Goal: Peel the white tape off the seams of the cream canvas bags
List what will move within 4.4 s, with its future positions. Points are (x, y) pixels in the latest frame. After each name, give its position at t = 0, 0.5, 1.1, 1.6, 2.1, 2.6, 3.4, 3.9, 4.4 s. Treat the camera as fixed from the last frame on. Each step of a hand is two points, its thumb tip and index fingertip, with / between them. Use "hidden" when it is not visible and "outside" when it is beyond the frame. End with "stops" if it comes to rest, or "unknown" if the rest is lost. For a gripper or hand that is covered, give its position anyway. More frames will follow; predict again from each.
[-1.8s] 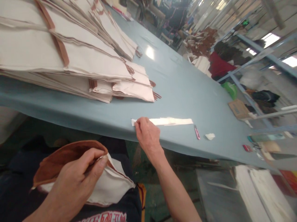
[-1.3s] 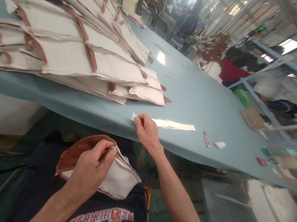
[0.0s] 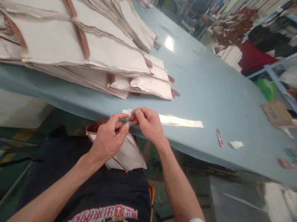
cream canvas bag with brown lining: (122, 150) (119, 150) (107, 150) (105, 153) (101, 157) (112, 154) (117, 157) (120, 157) (118, 159)
white tape strip: (166, 120) (167, 120) (160, 120) (163, 120) (166, 121) (166, 121) (170, 112) (191, 121) (220, 129)
left hand: (128, 124)/(128, 118) (121, 122)/(118, 118) (113, 130)/(114, 127) (112, 133)/(115, 132) (108, 136)/(113, 136) (121, 128)/(123, 119) (128, 125)/(126, 111) stops
right hand: (133, 110)/(129, 116) (133, 110)/(132, 113) (127, 111)/(127, 115) (125, 113)/(127, 115) (127, 112)/(126, 116) (131, 109)/(131, 115) (193, 107)/(188, 106) (214, 109)/(209, 110) (258, 115)/(249, 116)

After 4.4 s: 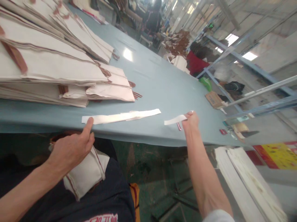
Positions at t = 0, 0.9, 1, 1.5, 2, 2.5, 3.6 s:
cream canvas bag with brown lining: (85, 170) (58, 181) (57, 187) outside outside outside outside
white tape strip: (178, 119) (47, 186) (49, 196) (57, 200) (50, 205) outside (51, 215)
left hand: (92, 133)/(88, 120) (85, 163)/(93, 149) (79, 171)/(85, 144) (58, 211)/(57, 210) (63, 201)/(58, 206) (55, 210)/(69, 201) outside

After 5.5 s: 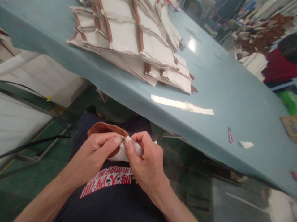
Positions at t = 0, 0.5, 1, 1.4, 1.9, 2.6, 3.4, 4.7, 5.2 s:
cream canvas bag with brown lining: (120, 145) (121, 144) (119, 145) (119, 141) (118, 146) (118, 147) (123, 155) (114, 161) (115, 164)
white tape strip: (135, 147) (135, 146) (132, 148) (132, 148) (129, 165) (130, 168) (125, 167) (115, 175) (118, 181)
left hand: (123, 138)/(120, 154) (126, 144)/(128, 149) (121, 143)/(120, 151) (124, 139)/(122, 148) (119, 156)/(120, 165) (124, 153)/(125, 162) (123, 149)/(114, 163) (114, 150)/(112, 163) (110, 147)/(110, 168)
right hand: (127, 138)/(127, 144) (126, 137)/(128, 142) (124, 143)/(125, 145) (126, 143)/(124, 144) (124, 153)/(116, 157) (127, 152)/(126, 157) (129, 145)/(134, 148) (107, 150)/(122, 153) (105, 175)/(131, 161)

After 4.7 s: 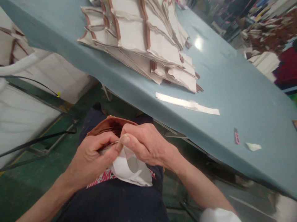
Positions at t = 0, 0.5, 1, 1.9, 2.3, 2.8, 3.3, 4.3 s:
cream canvas bag with brown lining: (121, 153) (121, 156) (123, 154) (121, 157) (121, 159) (124, 156) (120, 157) (113, 147)
white tape strip: (122, 165) (124, 172) (133, 175) (128, 177) (128, 182) (134, 174) (132, 180) (130, 164)
left hand: (121, 143)/(118, 155) (116, 140)/(116, 160) (123, 155)/(109, 174) (120, 148)/(105, 173) (127, 158)/(107, 178) (123, 157)/(118, 174) (122, 160)/(109, 177) (128, 155)/(102, 163)
right hand: (114, 141)/(128, 146) (112, 165)/(136, 154) (117, 168)/(136, 158) (123, 162)/(136, 163) (128, 164)/(133, 173) (129, 158)/(132, 164) (111, 173)/(137, 165) (126, 146)/(125, 155)

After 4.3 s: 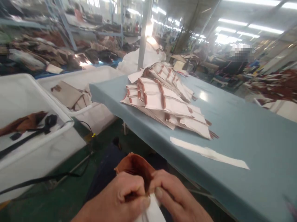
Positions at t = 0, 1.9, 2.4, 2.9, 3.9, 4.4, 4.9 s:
cream canvas bag with brown lining: (139, 188) (105, 98) (86, 62) hidden hidden hidden hidden
cream canvas bag with brown trim: (177, 106) (177, 106) (177, 106) (177, 106) (189, 135) (206, 173) (163, 185)
right hand: (151, 190)/(148, 200) (111, 74)/(120, 81) (125, 133)/(123, 135) (183, 125)/(186, 119) unknown

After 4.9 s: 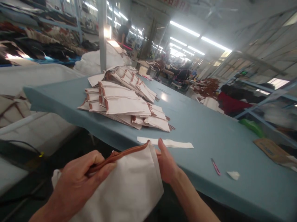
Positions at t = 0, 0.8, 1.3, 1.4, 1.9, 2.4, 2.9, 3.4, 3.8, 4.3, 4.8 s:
cream canvas bag with brown trim: (123, 188) (128, 169) (113, 184) (110, 186) (99, 188) (103, 185) (105, 185) (101, 190) (99, 191) (97, 197) (96, 200)
left hand: (114, 160)/(96, 179) (112, 166)/(117, 155) (107, 187)/(111, 189) (104, 189)/(108, 194) (104, 195)/(103, 210) (107, 190)/(106, 209) (113, 191)/(111, 205) (103, 197)/(104, 210) (101, 194)/(100, 212) (99, 202)/(98, 218) (102, 200)/outside

